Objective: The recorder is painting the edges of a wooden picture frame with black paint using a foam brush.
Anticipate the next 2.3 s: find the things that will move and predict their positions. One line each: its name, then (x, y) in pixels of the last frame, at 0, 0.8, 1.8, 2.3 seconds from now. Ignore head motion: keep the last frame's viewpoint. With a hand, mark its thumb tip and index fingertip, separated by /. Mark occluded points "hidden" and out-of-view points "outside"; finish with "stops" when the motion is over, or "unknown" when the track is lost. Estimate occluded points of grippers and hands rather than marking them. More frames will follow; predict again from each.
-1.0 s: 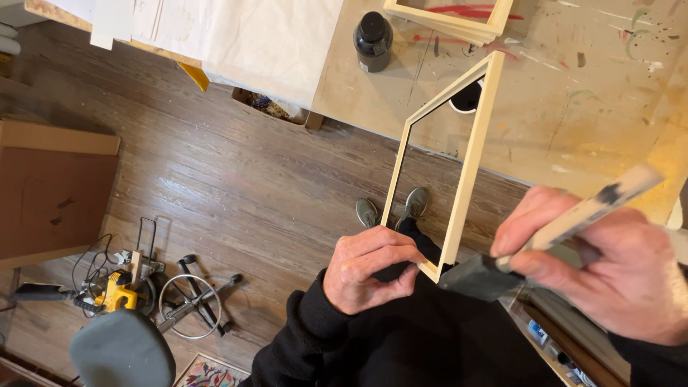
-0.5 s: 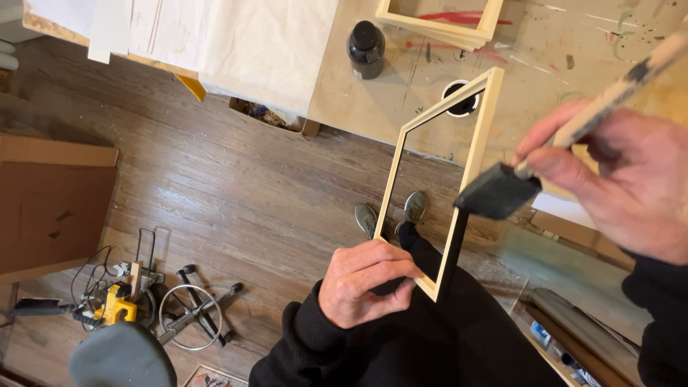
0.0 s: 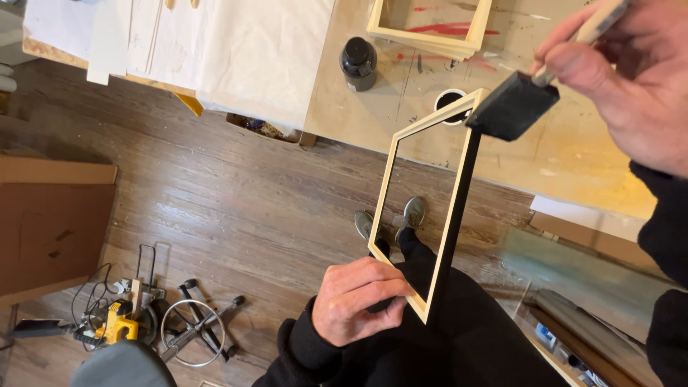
wooden picture frame with black-painted edge: (426, 202) (424, 203) (425, 194) (414, 168)
black foam brush with wooden handle: (554, 67) (571, 92) (556, 229) (579, 344)
left hand: (405, 298)/(407, 289) (403, 298)/(405, 288) (403, 292)/(405, 282) (404, 264)/(406, 250)
right hand: (561, 63)/(550, 58) (553, 109)/(541, 103) (504, 215)/(511, 192) (538, 355)/(548, 332)

